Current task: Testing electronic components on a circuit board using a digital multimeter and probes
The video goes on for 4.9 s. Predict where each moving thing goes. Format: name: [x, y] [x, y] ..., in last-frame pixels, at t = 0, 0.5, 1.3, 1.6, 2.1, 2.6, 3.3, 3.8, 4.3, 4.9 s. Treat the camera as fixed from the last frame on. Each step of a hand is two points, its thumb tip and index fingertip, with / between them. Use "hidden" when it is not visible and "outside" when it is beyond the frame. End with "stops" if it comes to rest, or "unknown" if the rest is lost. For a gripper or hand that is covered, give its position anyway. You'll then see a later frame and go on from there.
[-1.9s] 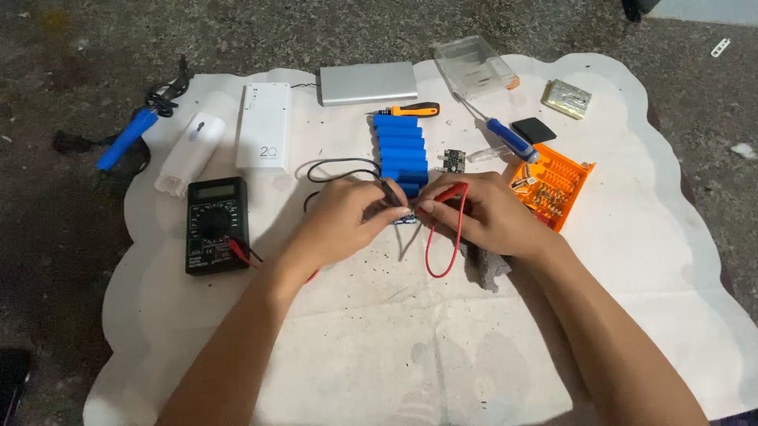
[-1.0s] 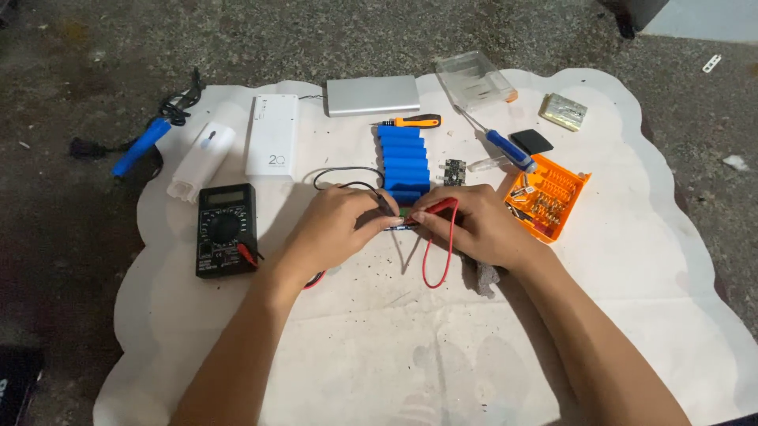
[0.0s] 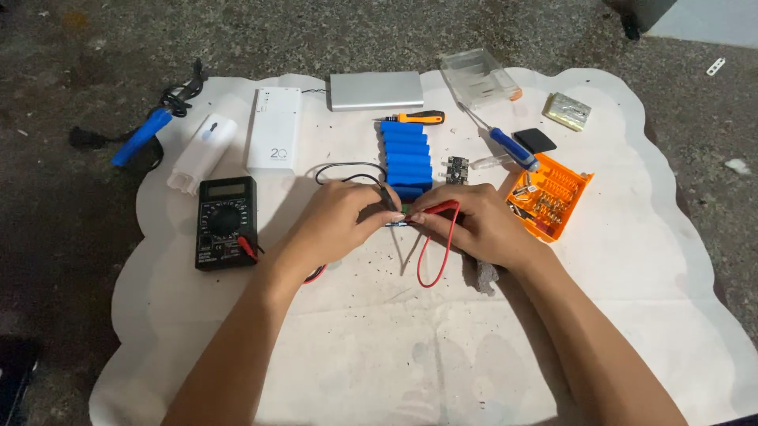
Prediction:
red multimeter probe: [437, 208] [441, 206] [444, 207] [435, 206] [431, 200] [425, 199] [428, 198] [427, 199] [430, 191] [442, 180]
left hand: [398, 214]/[397, 212] [398, 216]/[398, 213] [399, 216]/[401, 212] [402, 222]/[403, 218] [402, 215]/[397, 213] [402, 213]/[393, 210] [399, 213]/[394, 209] [402, 213]/[393, 212] [406, 208]/[395, 205] [405, 206]/[408, 189]
right hand: [415, 217]/[411, 210] [416, 213]/[413, 210] [419, 218]/[416, 214] [417, 223]/[417, 202] [663, 177]/[667, 156] unknown

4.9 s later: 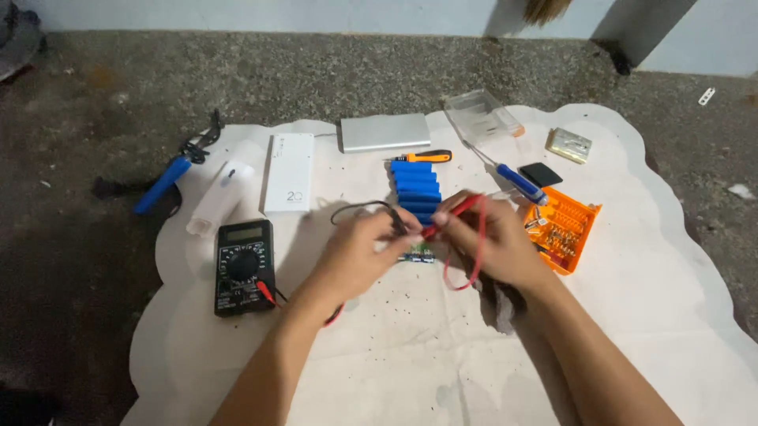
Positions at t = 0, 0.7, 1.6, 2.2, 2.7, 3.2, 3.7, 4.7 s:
black multimeter probe: [398, 222] [388, 228] [376, 232] stops
red multimeter probe: [452, 214] [451, 239] [442, 242] stops
small green circuit board: [417, 252] [417, 252] [405, 252] stops
left hand: [417, 241]/[420, 224] [409, 245]/[406, 240] [393, 246]/[400, 243] [386, 249]/[396, 245] stops
right hand: [433, 224]/[433, 222] [429, 244]/[427, 246] [424, 244]/[418, 245] stops

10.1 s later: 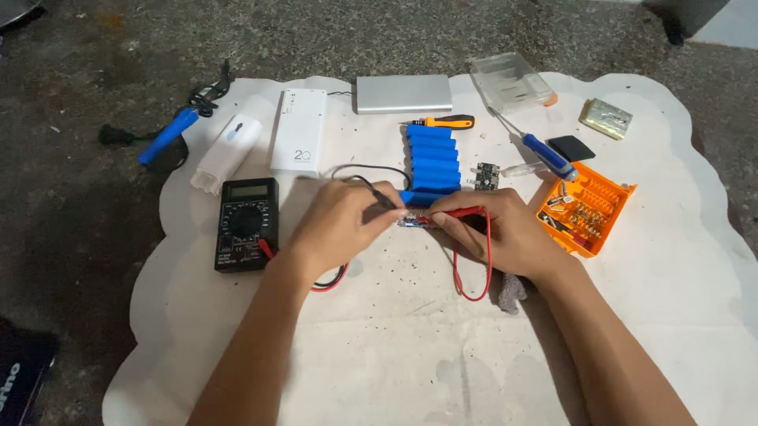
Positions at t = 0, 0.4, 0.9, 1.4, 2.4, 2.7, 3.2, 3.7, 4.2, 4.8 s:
red multimeter probe: [458, 213] [458, 212] [457, 210] [456, 210] [457, 210] [456, 210] [456, 209] [456, 209] [457, 206] [472, 204]
right hand: [438, 213]/[424, 213] [437, 213]/[425, 213] [437, 212]/[423, 212] [438, 211]/[424, 211] [438, 211]/[423, 210] [438, 211]/[425, 212] [436, 210]/[423, 210] [436, 211]/[424, 211] [436, 209]/[421, 209] [450, 206]/[442, 209]

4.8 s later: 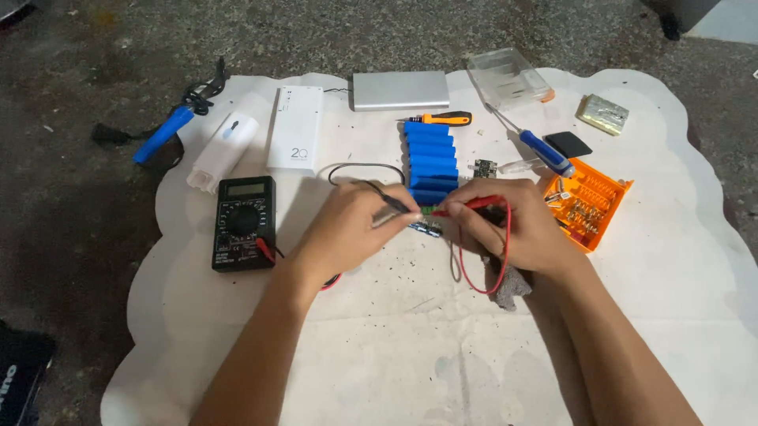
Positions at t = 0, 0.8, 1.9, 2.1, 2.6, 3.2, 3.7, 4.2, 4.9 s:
black multimeter probe: [396, 205] [392, 196] [395, 189] [395, 189] [393, 187] [395, 194] [394, 201] stops
red multimeter probe: [473, 204] [476, 203] [459, 214] [476, 206] [482, 194] [480, 200] [471, 206] [468, 206] [479, 206]

